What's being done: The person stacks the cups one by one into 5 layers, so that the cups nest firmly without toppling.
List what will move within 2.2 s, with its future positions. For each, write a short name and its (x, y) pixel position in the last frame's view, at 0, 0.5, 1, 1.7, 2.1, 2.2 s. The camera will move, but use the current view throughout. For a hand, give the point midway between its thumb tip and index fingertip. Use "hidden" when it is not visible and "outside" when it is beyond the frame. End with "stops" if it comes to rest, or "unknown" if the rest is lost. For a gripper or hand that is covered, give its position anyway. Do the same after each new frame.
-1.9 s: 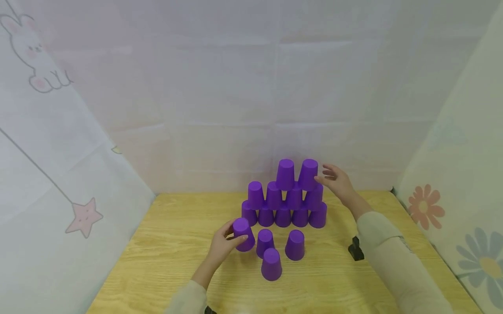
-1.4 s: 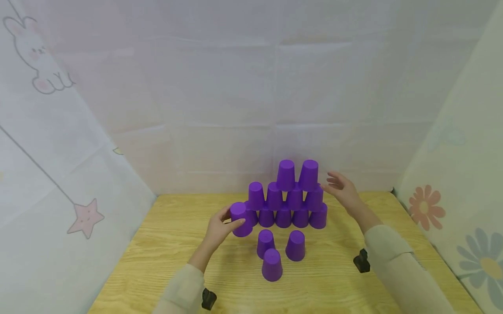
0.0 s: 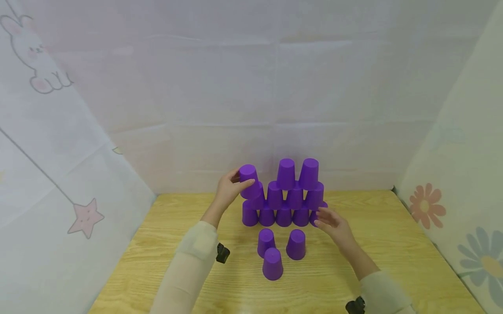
purple plastic cup: (249, 181) (258, 176) (262, 172) (263, 173) stops
left hand: (243, 174) (251, 167) (256, 164) (258, 166) stops
right hand: (311, 216) (299, 231) (282, 247) (270, 255) stops

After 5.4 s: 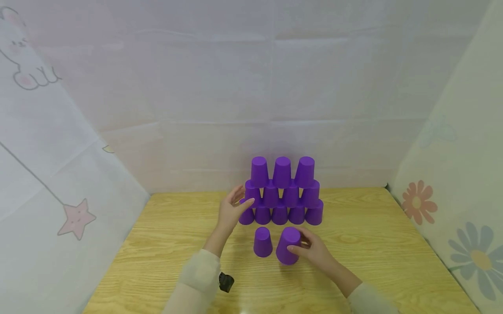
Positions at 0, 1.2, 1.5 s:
purple plastic cup: (288, 246) (301, 192) (299, 179)
left hand: (242, 191) (254, 229) (256, 232)
right hand: (282, 238) (296, 184) (295, 170)

